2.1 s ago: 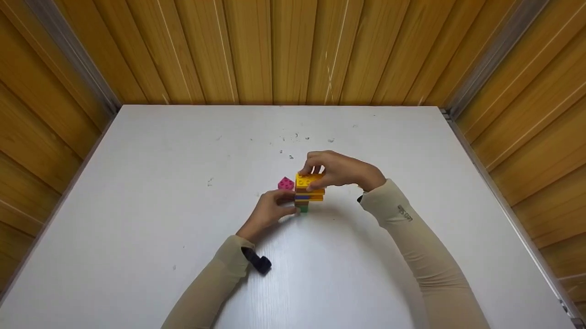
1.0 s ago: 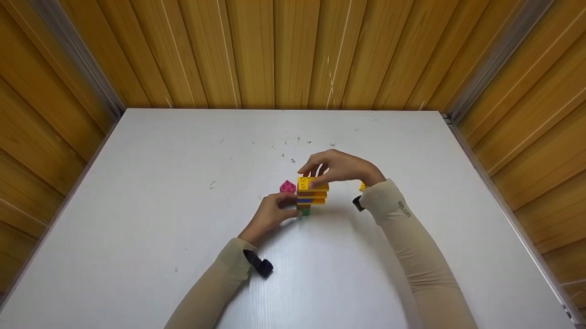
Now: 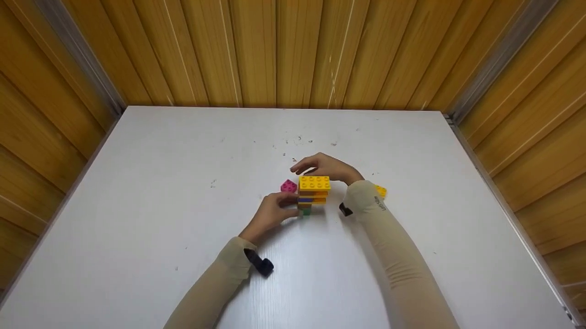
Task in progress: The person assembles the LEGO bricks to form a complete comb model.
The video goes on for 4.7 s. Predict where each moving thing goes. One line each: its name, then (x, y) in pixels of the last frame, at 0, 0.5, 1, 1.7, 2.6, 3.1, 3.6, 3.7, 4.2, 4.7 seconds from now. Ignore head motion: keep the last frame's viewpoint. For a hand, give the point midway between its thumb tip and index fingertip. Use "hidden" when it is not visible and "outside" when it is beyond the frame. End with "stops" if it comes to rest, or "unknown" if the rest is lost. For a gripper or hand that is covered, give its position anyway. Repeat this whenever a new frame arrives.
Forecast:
pink square LEGO brick: (288, 186) (288, 186) (288, 186) (291, 180) (302, 165) (306, 158) (305, 154) (306, 154) (305, 158) (307, 168)
right hand: (301, 177) (296, 185) (292, 188) (294, 182) (306, 167) (308, 160) (307, 157) (308, 157) (308, 162) (310, 171)

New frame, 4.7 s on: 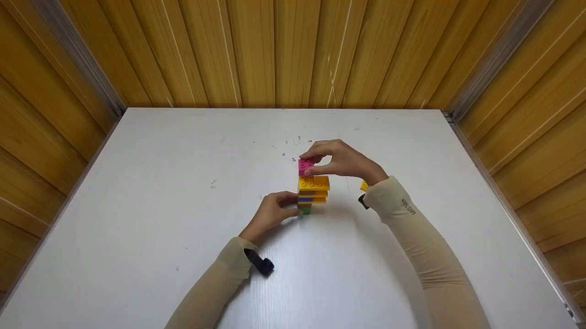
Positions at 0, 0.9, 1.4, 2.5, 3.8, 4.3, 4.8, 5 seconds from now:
right hand: (309, 171) (311, 182) (311, 184) (310, 183) (320, 180) (338, 183) (359, 183) (365, 184)

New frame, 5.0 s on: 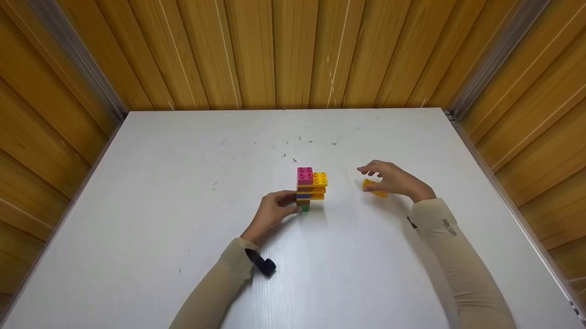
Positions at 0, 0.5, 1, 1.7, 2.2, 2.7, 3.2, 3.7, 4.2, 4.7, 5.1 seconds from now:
yellow flat LEGO plate: (375, 188) (373, 187) (372, 187) (366, 186) (358, 183) (353, 179) (349, 173) (343, 168) (335, 162) (323, 161) (316, 165)
right hand: (366, 183) (375, 189) (375, 191) (368, 190) (360, 185) (354, 183) (350, 178) (343, 173) (335, 168) (323, 167) (317, 170)

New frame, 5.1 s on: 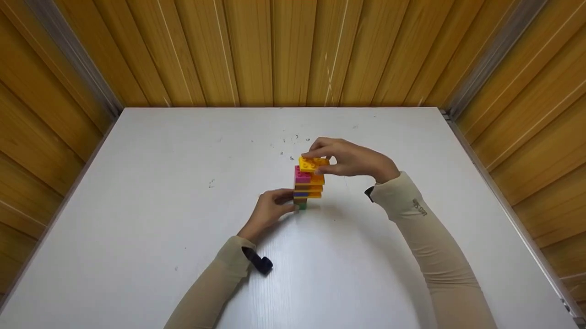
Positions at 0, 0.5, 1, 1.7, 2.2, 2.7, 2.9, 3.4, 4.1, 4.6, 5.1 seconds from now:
multicolored LEGO stack with green base: (304, 194) (304, 194) (304, 195) (304, 195) (304, 195) (303, 194) (304, 194) (304, 190) (302, 177) (302, 170) (300, 167)
pink square LEGO brick: (301, 176) (301, 176) (301, 176) (301, 176) (301, 176) (301, 176) (301, 176) (303, 171) (302, 153) (301, 142) (300, 140)
yellow flat LEGO plate: (314, 164) (310, 168) (310, 169) (310, 169) (309, 170) (310, 169) (310, 169) (309, 161) (307, 143) (307, 136) (304, 136)
right hand: (314, 169) (310, 172) (311, 174) (310, 174) (310, 174) (310, 174) (310, 174) (310, 167) (311, 144) (318, 145) (315, 154)

